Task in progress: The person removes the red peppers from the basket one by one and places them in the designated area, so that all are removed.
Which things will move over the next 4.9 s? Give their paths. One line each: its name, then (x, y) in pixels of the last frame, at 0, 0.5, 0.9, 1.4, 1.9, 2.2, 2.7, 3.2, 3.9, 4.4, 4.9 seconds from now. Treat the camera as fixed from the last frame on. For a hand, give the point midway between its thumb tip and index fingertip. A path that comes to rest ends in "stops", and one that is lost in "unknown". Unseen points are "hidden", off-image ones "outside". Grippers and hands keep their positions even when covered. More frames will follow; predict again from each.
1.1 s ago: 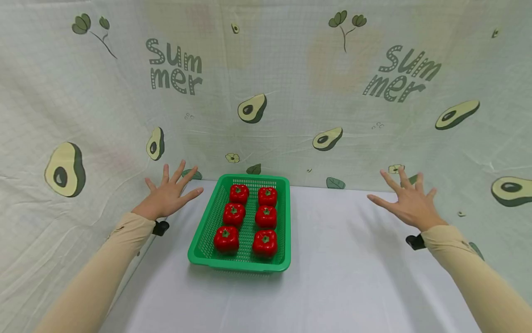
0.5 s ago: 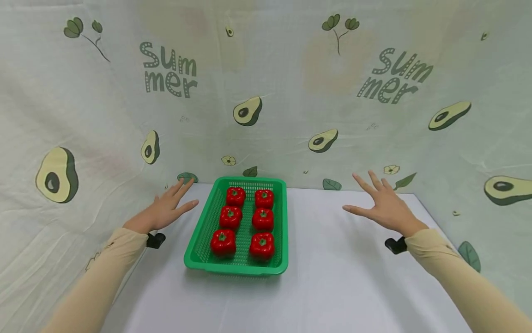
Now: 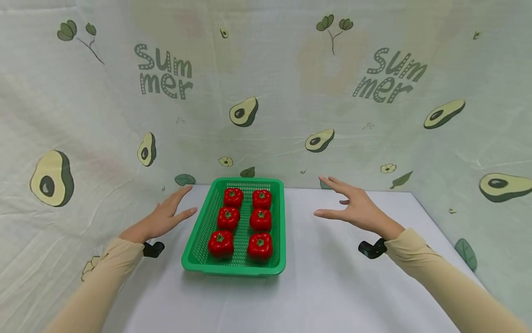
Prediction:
left hand: (191, 199) (190, 207) (190, 215) (191, 222) (192, 227) (193, 230) stops
right hand: (322, 195) (305, 202) (293, 207) (276, 218) (265, 227) (260, 229) (254, 236) (253, 243) (254, 248) stops

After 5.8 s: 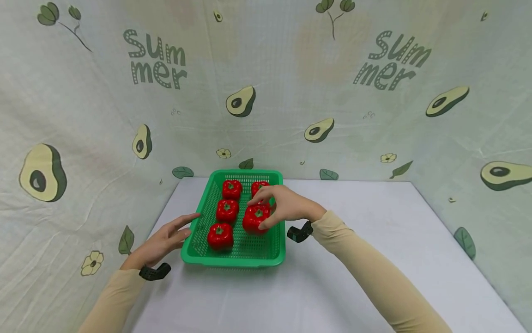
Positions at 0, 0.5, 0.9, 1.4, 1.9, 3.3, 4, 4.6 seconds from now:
red bell pepper: (257, 219) (266, 202) (278, 190) (290, 183) (300, 182) (303, 197) stops
right hand: (254, 218) (264, 200) (276, 188) (291, 177) (302, 177) (305, 193) stops

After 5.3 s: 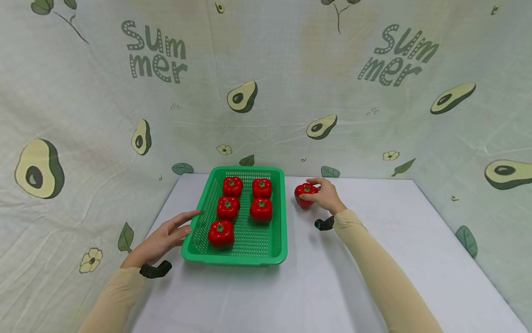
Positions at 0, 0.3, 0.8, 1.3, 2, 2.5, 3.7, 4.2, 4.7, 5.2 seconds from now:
right hand: (307, 189) (306, 188) (306, 179) (297, 173) (280, 177) (265, 185) (248, 200) (249, 207) stops

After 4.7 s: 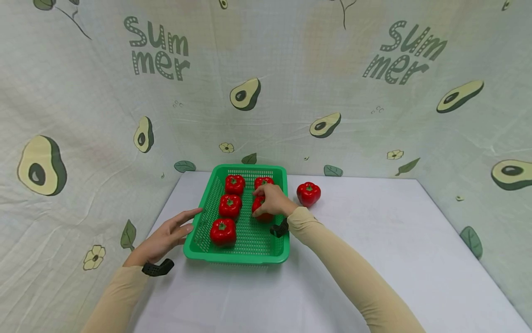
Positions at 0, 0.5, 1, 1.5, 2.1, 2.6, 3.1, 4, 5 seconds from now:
red bell pepper: (263, 208) (263, 208) (263, 208) (260, 205) (263, 195) (275, 190) (291, 187) (322, 185) (335, 196)
right hand: (253, 206) (254, 207) (253, 206) (251, 202) (254, 192) (266, 185) (285, 180) (317, 178) (333, 188)

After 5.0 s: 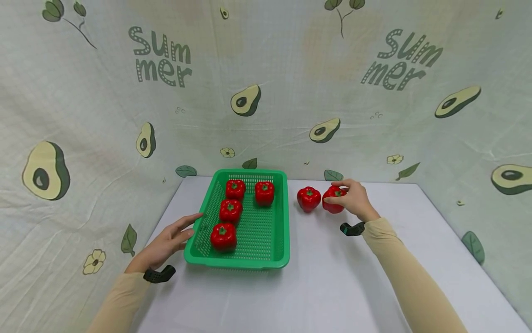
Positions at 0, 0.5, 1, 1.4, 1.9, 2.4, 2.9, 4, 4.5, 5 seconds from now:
right hand: (332, 192) (331, 195) (331, 198) (330, 198) (330, 198) (327, 197) (330, 189) (300, 170) (276, 174) (264, 178)

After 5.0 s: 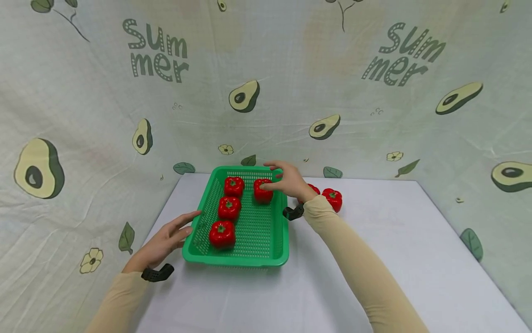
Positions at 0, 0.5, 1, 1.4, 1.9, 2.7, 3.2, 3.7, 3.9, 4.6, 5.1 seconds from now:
red bell pepper: (263, 191) (263, 191) (263, 191) (263, 191) (262, 190) (261, 184) (266, 178) (274, 177) (278, 175) (296, 173) (313, 172)
right hand: (263, 176) (255, 177) (254, 184) (255, 185) (255, 186) (254, 179) (261, 173) (269, 171) (274, 169) (294, 166) (311, 165)

